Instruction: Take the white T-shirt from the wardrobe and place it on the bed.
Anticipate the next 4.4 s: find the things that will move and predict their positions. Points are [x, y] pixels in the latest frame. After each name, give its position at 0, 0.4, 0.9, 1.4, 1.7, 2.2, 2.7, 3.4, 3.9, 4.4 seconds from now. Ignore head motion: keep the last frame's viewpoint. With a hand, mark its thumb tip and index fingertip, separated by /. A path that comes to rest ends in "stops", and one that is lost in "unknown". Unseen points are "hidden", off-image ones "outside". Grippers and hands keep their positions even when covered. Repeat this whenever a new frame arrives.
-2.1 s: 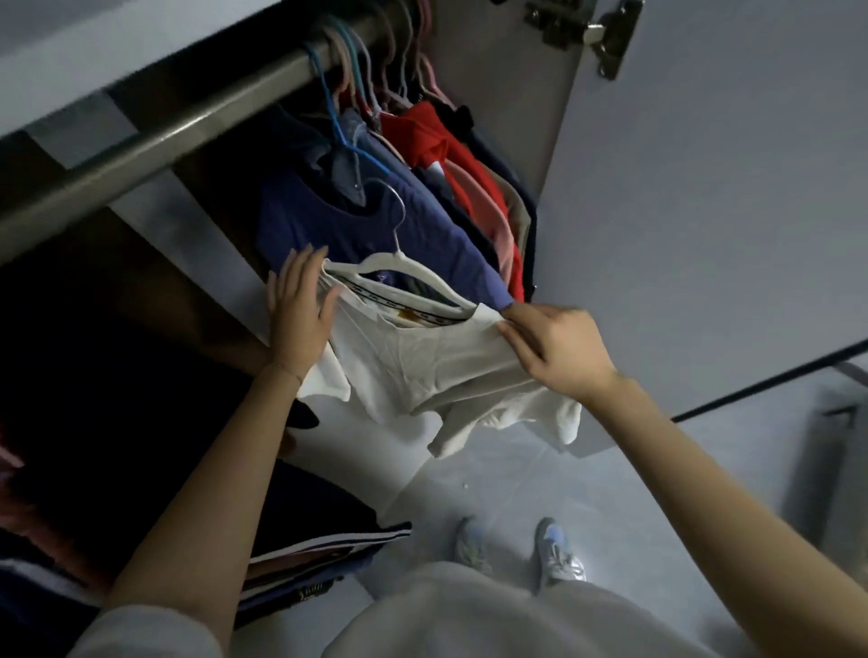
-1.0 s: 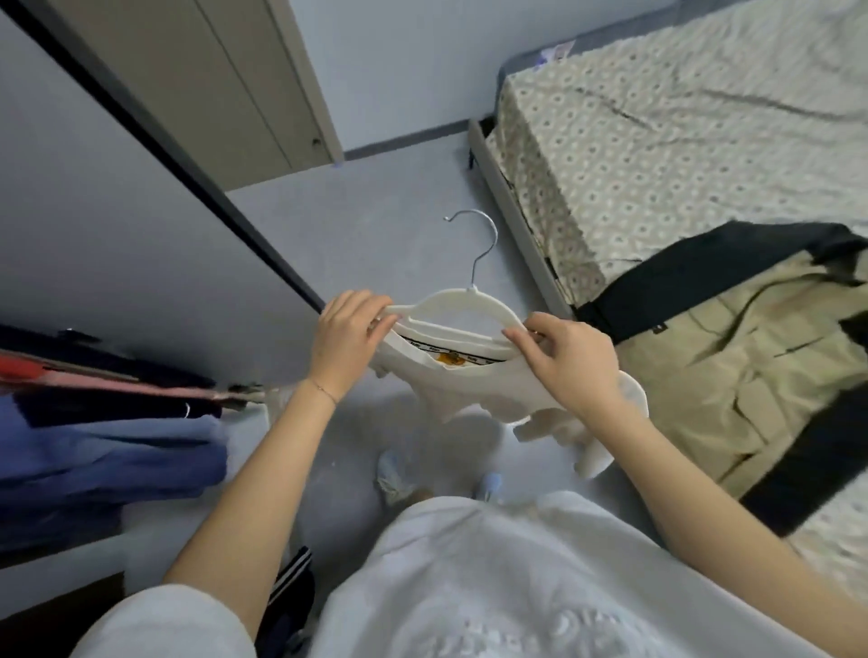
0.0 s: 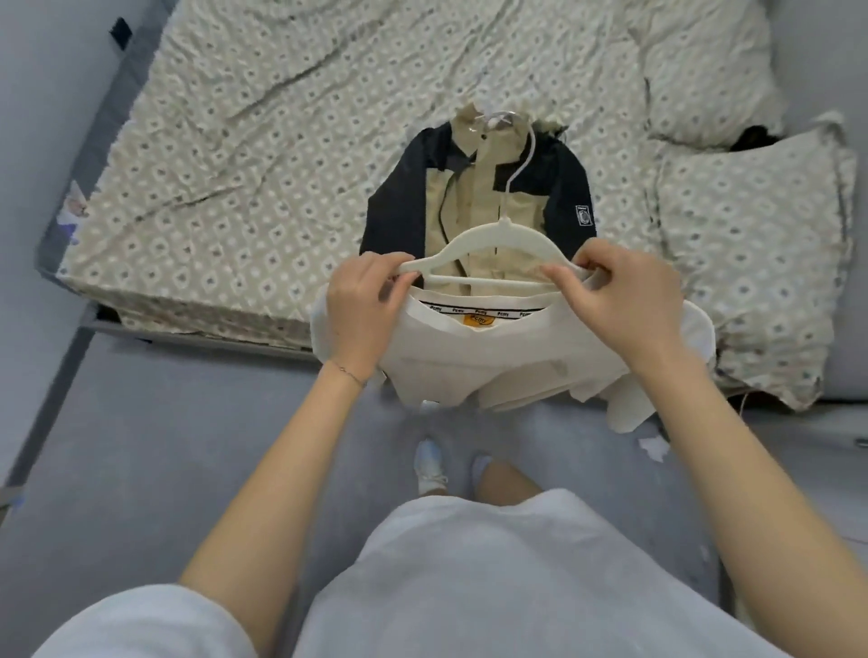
white T-shirt on white hanger: [491, 360] [522, 302] [543, 263] [525, 236] [510, 222] [497, 240] [495, 255] [497, 237] stops
left hand: [406, 268]/[405, 263] [470, 173]/[468, 170] [506, 161]/[503, 163] [493, 130]/[493, 131] [486, 107]/[484, 113] [473, 133]/[472, 134] [461, 150]/[462, 141] [467, 184]/[446, 163] [407, 345]/[367, 335] [379, 625]/[329, 654]
right hand: [549, 262]/[582, 284] [607, 177]/[629, 200] [611, 151]/[626, 170] [578, 113]/[585, 133] [555, 94]/[562, 112] [533, 126]/[535, 136] [523, 160]/[531, 143] [503, 182]/[511, 153] [434, 309]/[408, 273] [381, 572]/[326, 554]

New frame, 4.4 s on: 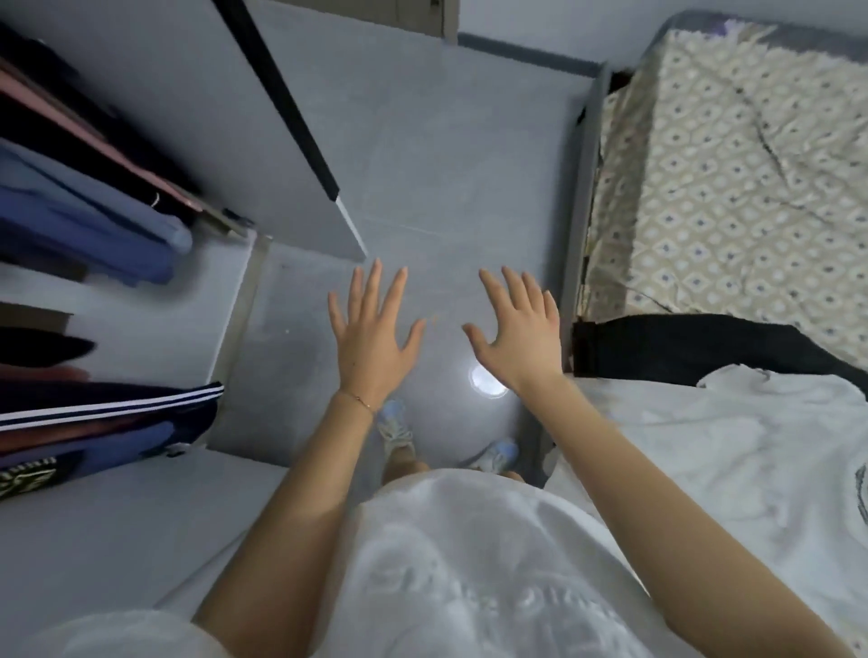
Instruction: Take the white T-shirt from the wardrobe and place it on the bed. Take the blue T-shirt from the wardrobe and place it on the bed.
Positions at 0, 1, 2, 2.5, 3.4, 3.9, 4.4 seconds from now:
blue floral T-shirt on blue hanger: [68, 217] [68, 217] outside outside outside [176, 202] [449, 322]
left hand: [419, 319]/[399, 274] outside outside outside outside [87, 81]/[73, 48] [403, 137]/[411, 134]
right hand: [468, 321]/[488, 269] outside outside outside outside [247, 173]/[280, 216] [555, 327]/[557, 371]

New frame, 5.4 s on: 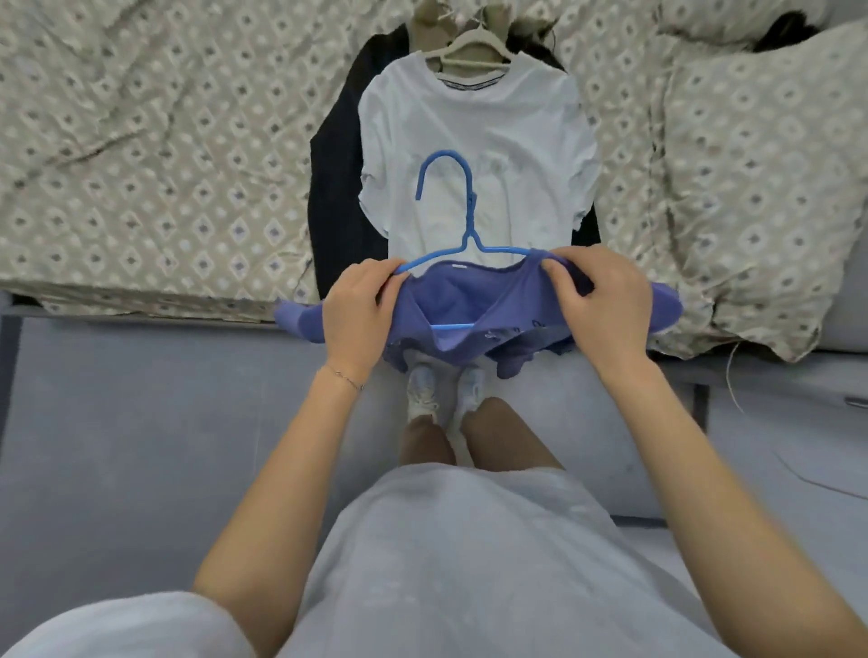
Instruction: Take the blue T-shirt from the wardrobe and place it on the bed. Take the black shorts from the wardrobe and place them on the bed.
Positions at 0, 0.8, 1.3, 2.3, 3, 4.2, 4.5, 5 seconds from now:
blue floral T-shirt on blue hanger: [468, 332] [483, 221] [471, 213] [463, 209] stops
left hand: [394, 272]/[396, 266] [455, 41]/[456, 42] [438, 28]/[436, 32] [430, 99]/[416, 71] [299, 399]/[244, 409] outside outside outside
right hand: [556, 256]/[551, 261] [579, 39]/[569, 52] [529, 24]/[523, 34] [490, 89]/[505, 59] [346, 323]/[303, 284] outside outside outside

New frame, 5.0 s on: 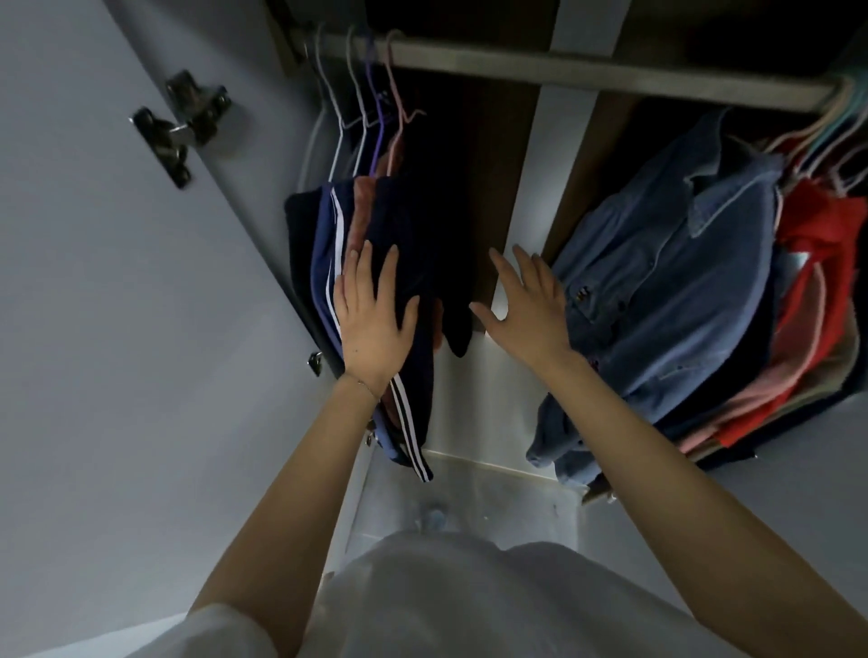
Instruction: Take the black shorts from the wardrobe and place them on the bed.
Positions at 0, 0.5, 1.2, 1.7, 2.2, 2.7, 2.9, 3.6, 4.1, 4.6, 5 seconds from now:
black shorts on pink hanger: [414, 271] [414, 271] [436, 243] [466, 279] [498, 377] [503, 428] [513, 490] outside outside outside outside
left hand: [410, 294]/[388, 251] [401, 194]/[380, 160] [431, 163]/[432, 174] [467, 219]/[471, 226] [511, 342]/[514, 338] [506, 355]/[508, 355] [541, 424]/[541, 422] outside outside unknown
right hand: [475, 300]/[497, 248] [466, 243]/[487, 196] [498, 204]/[526, 162] [538, 224]/[578, 179] [580, 347]/[598, 341] [570, 424]/[588, 460] [590, 516]/[600, 557] outside unknown

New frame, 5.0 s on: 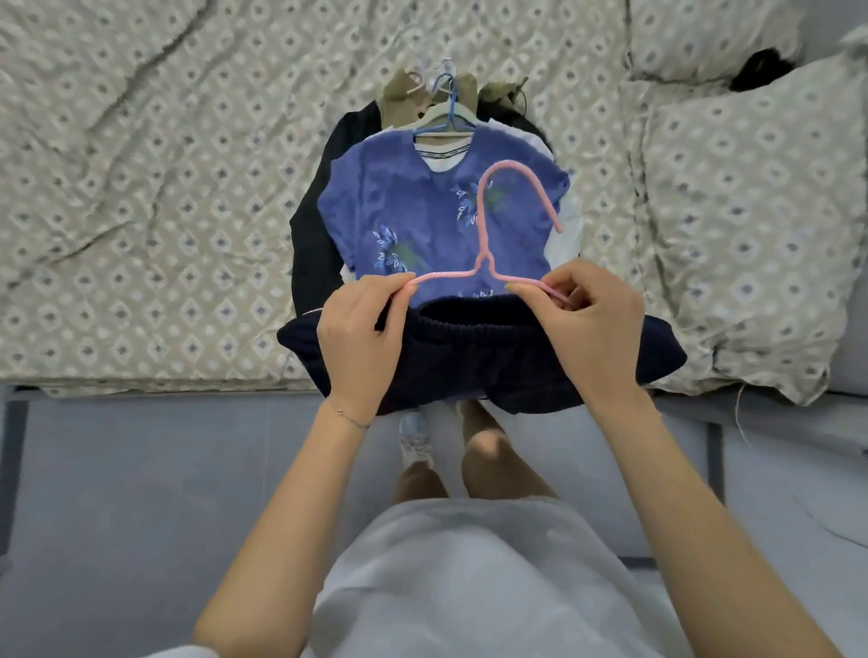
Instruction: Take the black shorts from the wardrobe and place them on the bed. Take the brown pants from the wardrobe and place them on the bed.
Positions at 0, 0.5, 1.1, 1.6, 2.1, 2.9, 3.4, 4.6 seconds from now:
black shorts on pink hanger: [475, 364] [473, 259] [449, 217] [450, 249] [421, 254] [421, 254] [421, 254] hidden
left hand: [401, 276]/[405, 277] [417, 95]/[417, 102] [397, 56]/[400, 63] [402, 119]/[400, 107] [385, 152]/[372, 124] [312, 526]/[253, 532] outside outside
right hand: [516, 277]/[545, 302] [515, 88]/[541, 118] [455, 41]/[476, 63] [455, 121]/[467, 108] [433, 131]/[447, 95] [346, 488]/[307, 438] outside outside

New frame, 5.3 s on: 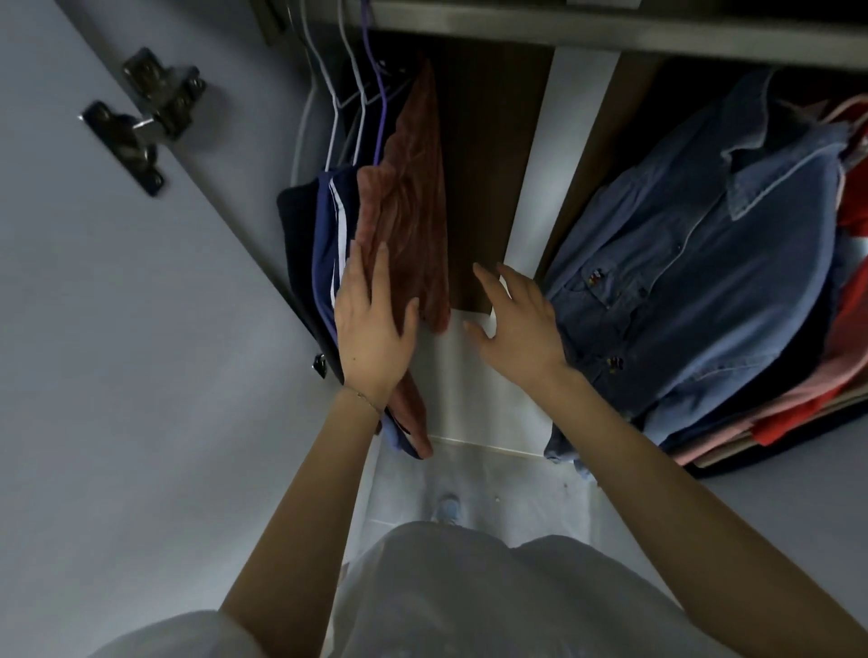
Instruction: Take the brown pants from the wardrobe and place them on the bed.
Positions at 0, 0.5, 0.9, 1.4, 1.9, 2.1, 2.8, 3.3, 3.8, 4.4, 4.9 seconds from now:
brown pants on purple hanger: [411, 237] [418, 232] [440, 241] [509, 327] [545, 443] [519, 448] [541, 543] outside outside outside hidden
left hand: [413, 296]/[378, 249] [389, 220]/[375, 211] [412, 227]/[414, 229] [485, 345]/[484, 329] [520, 432]/[516, 410] [482, 438]/[478, 420] [515, 468]/[530, 452] outside outside unknown
right hand: [466, 319]/[481, 264] [471, 290]/[490, 248] [503, 290]/[525, 244] [575, 351]/[625, 296] [628, 459]/[720, 381] [615, 443]/[707, 370] [634, 611]/[646, 655] outside outside unknown

